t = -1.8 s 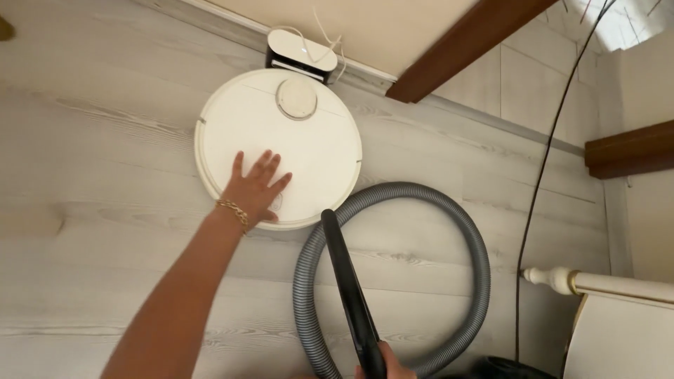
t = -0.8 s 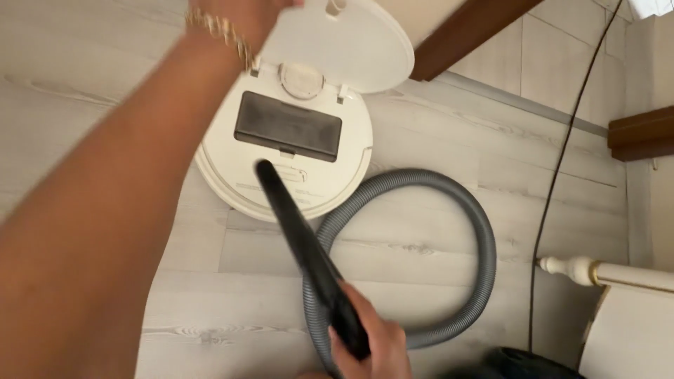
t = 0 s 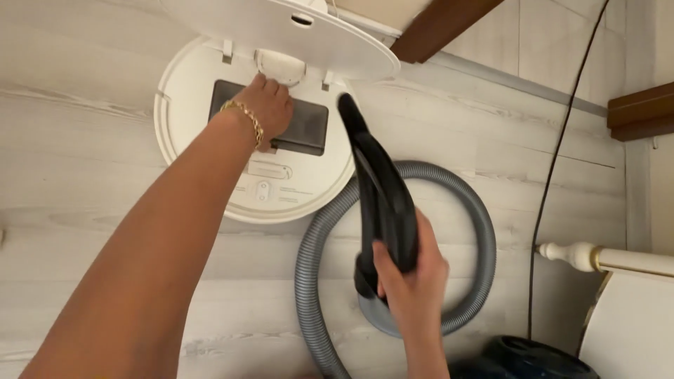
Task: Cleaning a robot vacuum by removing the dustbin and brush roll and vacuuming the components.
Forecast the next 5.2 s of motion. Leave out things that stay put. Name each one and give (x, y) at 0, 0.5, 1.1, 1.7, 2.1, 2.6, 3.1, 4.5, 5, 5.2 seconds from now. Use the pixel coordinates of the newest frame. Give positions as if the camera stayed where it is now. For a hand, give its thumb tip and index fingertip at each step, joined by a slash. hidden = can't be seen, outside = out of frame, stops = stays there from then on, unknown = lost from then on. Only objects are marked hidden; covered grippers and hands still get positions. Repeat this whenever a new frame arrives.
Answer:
black vacuum handle with grey hose: (381, 195) (397, 214) (379, 271) (375, 158) (385, 163) (365, 167) (371, 161) (254, 164) (317, 312) outside
translucent grey dustbin: (270, 118) (271, 113) (208, 162) (148, 324) (150, 324) (124, 325) (124, 325) (124, 325) (120, 320) (116, 346)
left hand: (267, 145)/(285, 97) (264, 151)/(279, 96) (200, 174)/(197, 134) (124, 334)/(125, 322) (129, 330)/(128, 317) (113, 336)/(86, 300) (293, 132)/(283, 128) (159, 358)/(88, 343) (116, 323)/(134, 305) (84, 351)/(143, 317)
right hand: (374, 243)/(394, 201) (396, 255)/(412, 219) (386, 322)/(405, 265) (405, 169)/(412, 154) (429, 179)/(431, 161) (401, 190)/(399, 160) (409, 198)/(405, 163) (275, 212)/(264, 152) outside/(357, 321) outside

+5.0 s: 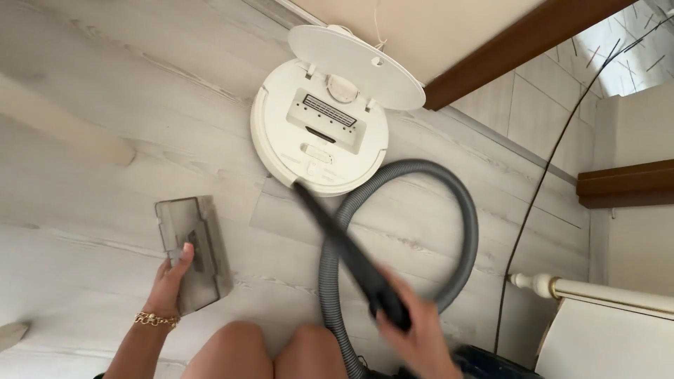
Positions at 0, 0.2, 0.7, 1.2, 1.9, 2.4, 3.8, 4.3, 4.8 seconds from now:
white robot vacuum: (320, 128) (320, 128) (320, 128) (320, 128) (320, 128) (320, 128) (320, 128) (320, 128) (308, 150)
black vacuum handle with grey hose: (356, 258) (303, 344) outside outside outside outside (399, 213) (382, 161) (382, 161)
translucent grey dustbin: (192, 253) (201, 259) (197, 313) (194, 321) (201, 329) (200, 261) (326, 155) hidden hidden
left hand: (194, 250)/(198, 248) (186, 252)/(217, 248) (170, 310)/(212, 288) (163, 330)/(195, 288) (170, 334)/(196, 291) (184, 250)/(207, 241) (332, 196)/(337, 162) (221, 204)/(224, 212) (267, 171)/(241, 170)
right hand: (382, 313)/(386, 267) outside/(362, 341) outside outside outside outside (394, 231)/(440, 210) (361, 226)/(350, 191) (352, 171)/(379, 171)

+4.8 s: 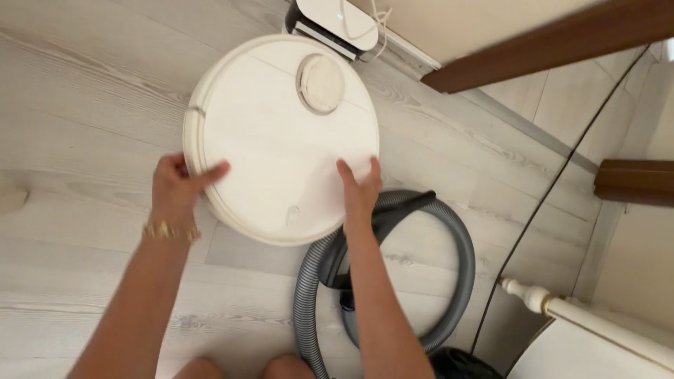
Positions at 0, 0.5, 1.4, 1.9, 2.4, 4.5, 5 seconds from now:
white robot vacuum: (282, 139) (208, 225) (206, 223) (225, 238) stops
white brush cover frame: hidden (155, 229) (155, 229) (162, 243) (135, 310) hidden hidden
left hand: (228, 165)/(195, 155) (227, 315)/(207, 296) (198, 275)/(171, 247) (229, 247)/(199, 210) (214, 258)/(179, 222) outside outside
right hand: (340, 161)/(375, 157) (298, 215)/(282, 199) (304, 278)/(284, 273) (294, 320)/(284, 310) (345, 308)/(374, 286) unknown

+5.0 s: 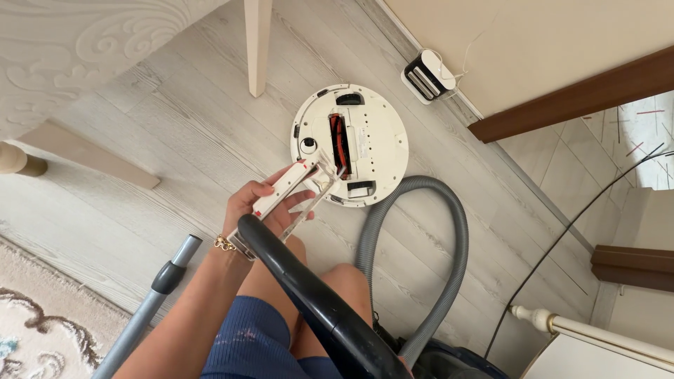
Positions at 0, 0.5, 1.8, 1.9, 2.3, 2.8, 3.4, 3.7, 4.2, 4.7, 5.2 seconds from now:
black vacuum handle with grey hose: hidden (391, 278) (392, 229) (389, 231) (388, 236) (396, 235) (387, 237) stops
white brush cover frame: (282, 205) (279, 198) (236, 200) (234, 198) (245, 196) stops
left hand: (268, 186)/(305, 164) (259, 181)/(301, 155) (251, 213)/(242, 177) (251, 208)/(246, 175) (329, 210)/(327, 194) (323, 204)/(323, 194) (327, 194)/(323, 198) (326, 192)/(322, 198) (325, 192)/(321, 201) (321, 192)/(319, 202) (318, 195)/(317, 197)

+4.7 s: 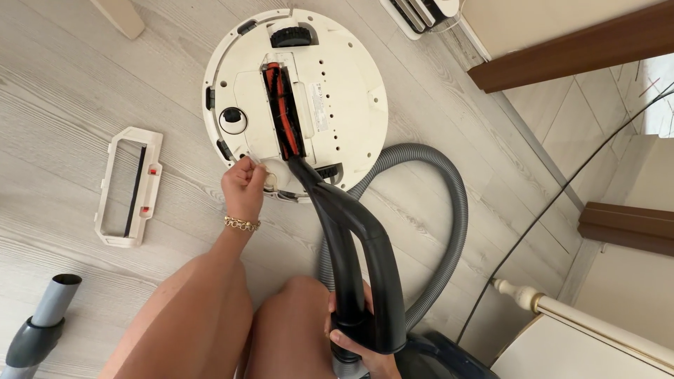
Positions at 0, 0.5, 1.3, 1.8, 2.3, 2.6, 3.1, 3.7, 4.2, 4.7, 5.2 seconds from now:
black vacuum handle with grey hose: (355, 244) (352, 245) (353, 243) (354, 241) (355, 240) (355, 240) (360, 238) (338, 259) (313, 291) (389, 280) (396, 272)
small white side brush: (264, 176) (262, 176) (276, 167) (276, 168) (275, 169) (277, 165) (290, 173) (199, 178) (203, 186) (248, 176) (267, 173)
left hand: (262, 166)/(258, 180) (255, 172)/(254, 175) (266, 191)/(270, 186) (265, 186)/(280, 173) (267, 185)/(278, 176) (262, 186)/(276, 180) (277, 186)/(278, 185) (187, 165)/(191, 166) (197, 175)/(202, 175) (259, 189)/(253, 186) (264, 184)/(265, 184)
right hand: (330, 333)/(340, 284) (329, 336)/(337, 289) (331, 329)/(338, 295) (331, 330)/(340, 289) (333, 330)/(340, 286) (334, 331)/(341, 282) (336, 328)/(342, 280) (323, 343)/(327, 316) outside/(326, 318) outside/(360, 336) (362, 375)/(374, 304)

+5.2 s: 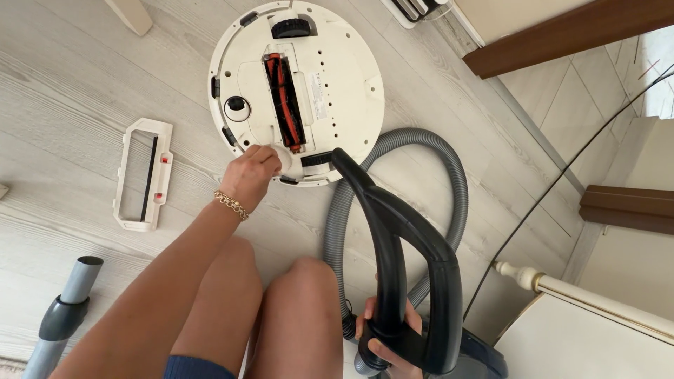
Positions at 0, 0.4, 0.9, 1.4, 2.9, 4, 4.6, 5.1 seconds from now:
black vacuum handle with grey hose: (400, 247) (402, 248) (397, 244) (395, 244) (393, 244) (399, 242) (367, 237) (287, 146)
small white side brush: (276, 158) (273, 163) (273, 158) (271, 159) (268, 162) (267, 169) stops
red and black brush roll: (284, 102) (284, 102) (284, 102) (284, 102) (284, 102) (287, 105) (309, 40) (145, 152)
left hand: (273, 169)/(274, 169) (272, 172)/(269, 170) (267, 167)/(269, 166) (264, 171)/(272, 162) (263, 179)/(262, 177) (284, 118)/(287, 115) (280, 54)/(274, 41) (134, 157)/(133, 151)
right hand: (370, 340)/(379, 279) (372, 338)/(379, 277) (368, 338)/(375, 278) (367, 336)/(372, 290) (367, 330)/(373, 274) (370, 332)/(374, 276) (350, 312)/(354, 278) (295, 210)/(310, 156)

